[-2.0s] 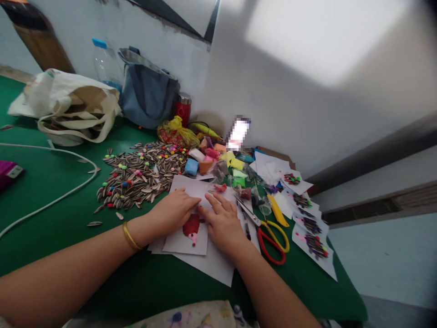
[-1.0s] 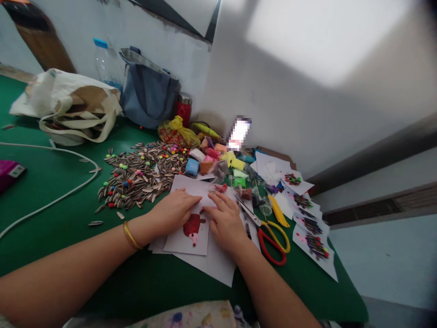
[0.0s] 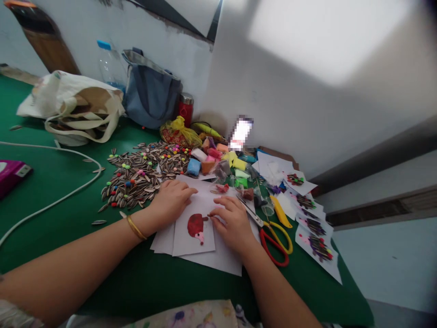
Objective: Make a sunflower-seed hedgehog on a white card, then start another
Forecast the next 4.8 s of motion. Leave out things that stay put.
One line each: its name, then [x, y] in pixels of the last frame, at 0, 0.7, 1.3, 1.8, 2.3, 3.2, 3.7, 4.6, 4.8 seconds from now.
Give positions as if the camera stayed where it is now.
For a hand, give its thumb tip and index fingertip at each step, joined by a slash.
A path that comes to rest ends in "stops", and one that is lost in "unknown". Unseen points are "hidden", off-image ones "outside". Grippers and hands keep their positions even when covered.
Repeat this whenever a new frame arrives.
white card with clay hedgehog: [194, 228] [194, 227] [193, 227] [194, 227] [194, 227] [197, 225] [199, 220] [197, 215] [197, 216]
left hand: [189, 199]/[196, 194] [189, 198]/[196, 193] [189, 198]/[196, 193] [190, 198]/[196, 194] [190, 199]/[196, 194] [196, 215]/[195, 203] [189, 230]/[200, 202] [184, 219]/[202, 203] [183, 219]/[202, 202]
right hand: [214, 216]/[210, 215] [208, 225]/[207, 224] [209, 224]/[205, 223] [208, 226]/[202, 223] [213, 231]/[205, 228] [220, 221]/[213, 215] [211, 220]/[212, 219] [208, 217]/[208, 217] [209, 218]/[207, 216]

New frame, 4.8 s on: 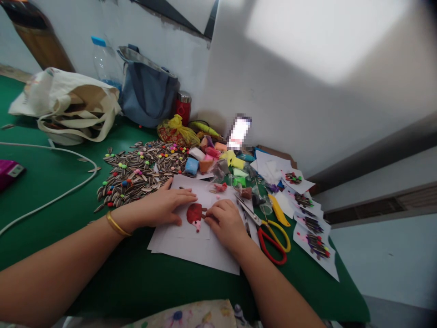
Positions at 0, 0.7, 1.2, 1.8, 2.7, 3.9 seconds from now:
white card with clay hedgehog: [195, 215] [194, 215] [194, 215] [194, 216] [194, 215] [205, 214]
left hand: [181, 219]/[200, 202] [181, 219]/[199, 200] [181, 220]/[199, 199] [181, 220]/[199, 200] [181, 219]/[199, 200] [195, 232]/[208, 212]
right hand: [207, 217]/[205, 216] [213, 224]/[205, 215] [213, 223]/[204, 212] [212, 224]/[202, 215] [210, 217]/[203, 211] [228, 204]/[226, 207]

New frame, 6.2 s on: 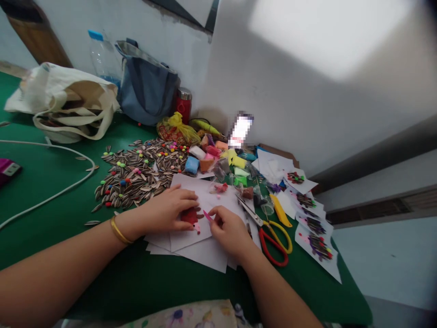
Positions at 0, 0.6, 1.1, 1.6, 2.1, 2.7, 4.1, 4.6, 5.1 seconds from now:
pink clay sculpting tool: [209, 218] [209, 219] [208, 219] [207, 215] [212, 212] [214, 201] [223, 201] [223, 208] [227, 212]
left hand: [192, 227]/[200, 207] [193, 236]/[205, 218] [193, 239]/[204, 219] [193, 238]/[204, 219] [197, 227]/[204, 214] [193, 194]/[184, 203] [189, 203]/[194, 203] [190, 192]/[188, 193] [193, 196]/[194, 197]
right hand: [214, 222]/[208, 215] [215, 225]/[210, 220] [213, 225]/[210, 223] [211, 224]/[209, 220] [217, 218]/[212, 213] [220, 208]/[210, 201] [228, 208]/[221, 194] [228, 209]/[224, 209] [248, 195]/[245, 187]

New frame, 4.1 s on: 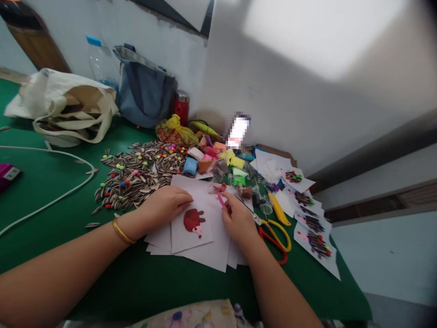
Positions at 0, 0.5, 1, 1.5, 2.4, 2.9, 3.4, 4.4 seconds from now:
pink clay sculpting tool: [222, 201] [222, 209] [227, 212] [227, 212] [227, 212] [227, 212] [221, 208] [212, 212]
brown clay in clear wrapper: [247, 192] [247, 192] [245, 192] [208, 204] [206, 211] [237, 197] [248, 197] [248, 197]
left hand: [188, 203]/[194, 204] [189, 193]/[187, 194] [192, 197]/[193, 198] [199, 202]/[200, 201] [197, 205]/[205, 202] [198, 206]/[201, 190] [192, 243]/[206, 204] [192, 230]/[203, 221]
right hand: [227, 209]/[220, 194] [227, 209]/[223, 209] [247, 195]/[244, 187] [213, 210]/[207, 201] [213, 211]/[208, 203] [235, 197]/[233, 190] [222, 212]/[222, 210] [219, 212]/[212, 210]

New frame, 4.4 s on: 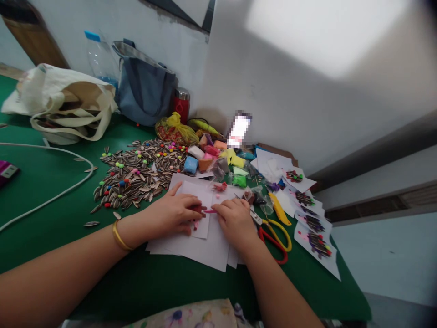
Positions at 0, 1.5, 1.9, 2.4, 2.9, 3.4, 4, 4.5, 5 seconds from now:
pink clay sculpting tool: [212, 211] [209, 216] [212, 215] [209, 219] [207, 218] [208, 219] [212, 216] [212, 218] [209, 219]
left hand: [192, 230]/[203, 220] [193, 234]/[205, 222] [192, 234]/[205, 219] [194, 233]/[206, 208] [193, 233]/[206, 213] [192, 235]/[205, 216] [196, 241]/[206, 219] [195, 241]/[206, 220] [195, 240]/[206, 215]
right hand: [220, 211]/[212, 209] [215, 218]/[210, 216] [220, 212]/[215, 214] [214, 218]/[212, 221] [212, 218]/[211, 222] [214, 219]/[212, 222] [216, 217]/[215, 220] [214, 220]/[211, 217] [216, 223]/[212, 221]

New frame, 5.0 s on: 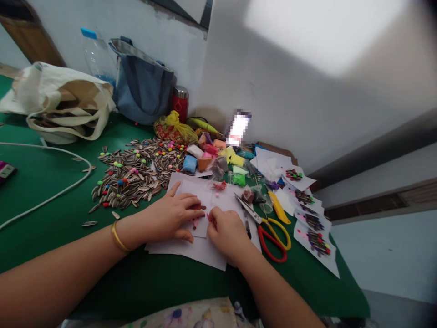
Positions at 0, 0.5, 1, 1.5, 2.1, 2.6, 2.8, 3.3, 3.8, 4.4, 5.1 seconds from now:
pink clay sculpting tool: [209, 218] [215, 210] hidden hidden hidden [217, 206] [211, 206] [208, 206] stops
right hand: [215, 222]/[211, 220] [221, 211]/[218, 212] [211, 212]/[209, 214] [210, 214]/[209, 215] [220, 212]/[214, 214] [222, 206]/[218, 207] [217, 205]/[213, 206] [215, 206]/[212, 209] stops

